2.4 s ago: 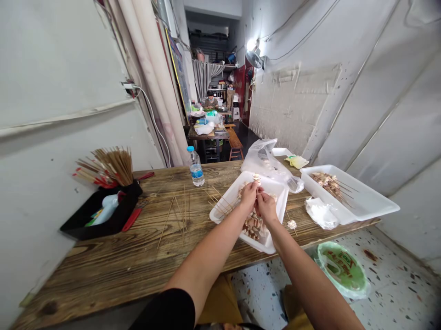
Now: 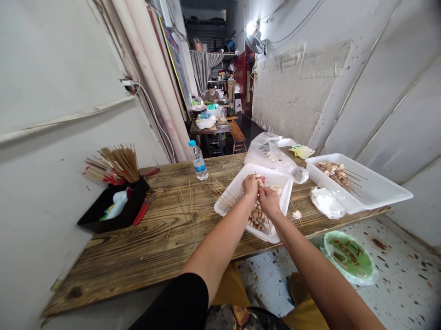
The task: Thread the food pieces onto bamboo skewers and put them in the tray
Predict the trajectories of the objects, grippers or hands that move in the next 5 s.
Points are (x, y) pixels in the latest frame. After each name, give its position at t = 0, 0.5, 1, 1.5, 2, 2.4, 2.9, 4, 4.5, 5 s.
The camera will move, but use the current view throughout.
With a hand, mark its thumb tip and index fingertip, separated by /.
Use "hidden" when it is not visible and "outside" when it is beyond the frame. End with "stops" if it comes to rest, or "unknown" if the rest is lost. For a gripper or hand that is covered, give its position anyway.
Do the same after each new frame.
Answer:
bamboo skewer with meat pieces: (260, 183) (275, 182) (275, 183) (269, 195) (268, 194) (268, 194) (267, 195) (266, 190) stops
left hand: (256, 176)/(260, 174) (262, 189)/(262, 189) (265, 195)/(261, 193) (263, 181)/(262, 179) (260, 179)/(260, 177) (259, 180)/(260, 178) (259, 181)/(261, 179) (261, 171)/(264, 175) stops
right hand: (260, 189)/(256, 195) (273, 183)/(270, 187) (273, 183)/(271, 188) (268, 198)/(267, 203) (268, 199)/(267, 203) (269, 200)/(266, 203) (269, 200)/(265, 203) (267, 195)/(263, 201) (267, 198)/(263, 204) (269, 199)/(263, 203)

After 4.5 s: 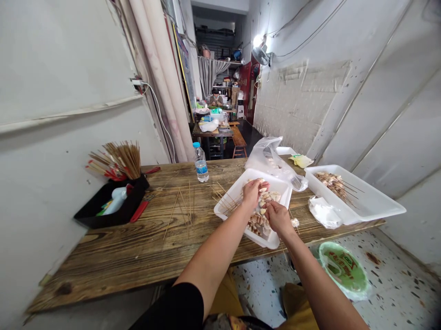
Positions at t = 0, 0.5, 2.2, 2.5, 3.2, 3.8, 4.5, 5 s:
bamboo skewer with meat pieces: (265, 195) (266, 196) (287, 193) (287, 192) (280, 192) (287, 196) (284, 196) (275, 195)
left hand: (262, 178)/(264, 181) (264, 177)/(265, 183) (262, 206)/(265, 206) (265, 205)/(268, 202) (271, 194)/(271, 191) (269, 210)/(268, 209) (269, 196)/(271, 196) (266, 182)/(266, 183)
right hand: (267, 204)/(262, 209) (268, 205)/(263, 209) (282, 194)/(280, 199) (282, 194)/(280, 199) (278, 196)/(277, 201) (283, 197)/(283, 201) (281, 196)/(280, 202) (273, 198)/(272, 204)

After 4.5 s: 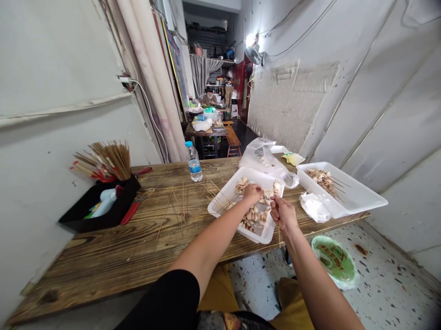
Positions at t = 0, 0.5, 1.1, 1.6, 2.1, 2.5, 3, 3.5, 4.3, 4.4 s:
bamboo skewer with meat pieces: (276, 192) (268, 192) (260, 193) stops
small meat piece: (261, 192) (260, 185) (255, 182) stops
left hand: (263, 193)/(264, 193) (259, 179)/(259, 181) (254, 178)/(257, 178) (257, 179)/(255, 179) (256, 179)/(254, 177) (255, 176)/(253, 176) (253, 179)/(255, 178) (252, 180)/(254, 180) (254, 183)/(257, 182) (254, 183)/(257, 183)
right hand: (273, 192)/(273, 198) (265, 195)/(265, 200) (261, 200)/(259, 205) stops

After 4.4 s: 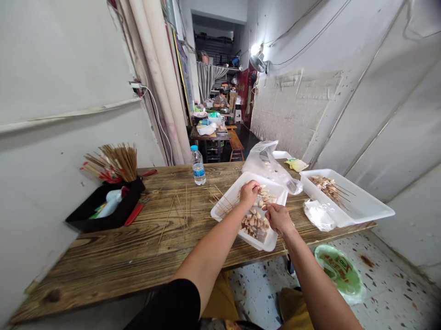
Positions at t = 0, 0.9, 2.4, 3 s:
left hand: (257, 189)/(260, 188) (261, 183)/(262, 180) (271, 188)/(271, 192) (263, 184)/(264, 186)

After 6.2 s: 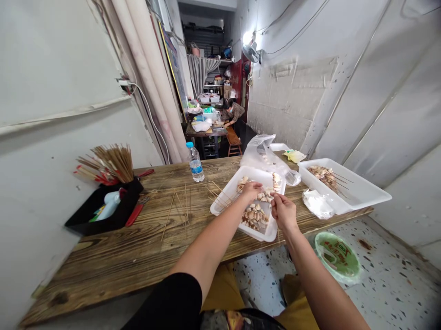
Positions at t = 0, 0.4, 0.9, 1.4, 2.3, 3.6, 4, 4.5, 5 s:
bamboo skewer with meat pieces: (276, 185) (271, 184) (267, 186) (302, 166) (326, 172) hidden hidden hidden hidden
bamboo skewer with meat pieces: hidden hidden hidden hidden hidden (257, 190) (282, 168) (262, 170) (256, 177)
small meat piece: hidden hidden hidden hidden hidden hidden (263, 185) (257, 178) hidden
left hand: (262, 189)/(263, 187) (262, 188)/(265, 189) (269, 180)/(271, 182) unknown
right hand: (273, 192)/(270, 194) (271, 193)/(269, 194) (267, 194)/(265, 201) (306, 192)/(299, 192) (341, 173)/(342, 175) (257, 195)/(254, 197) (272, 174)/(266, 175) unknown

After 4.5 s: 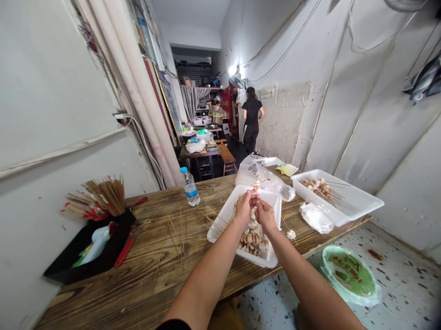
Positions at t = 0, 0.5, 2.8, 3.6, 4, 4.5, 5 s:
bamboo skewer with meat pieces: (256, 189) (252, 196) (254, 203) (250, 204) (250, 204) (252, 205) (254, 202)

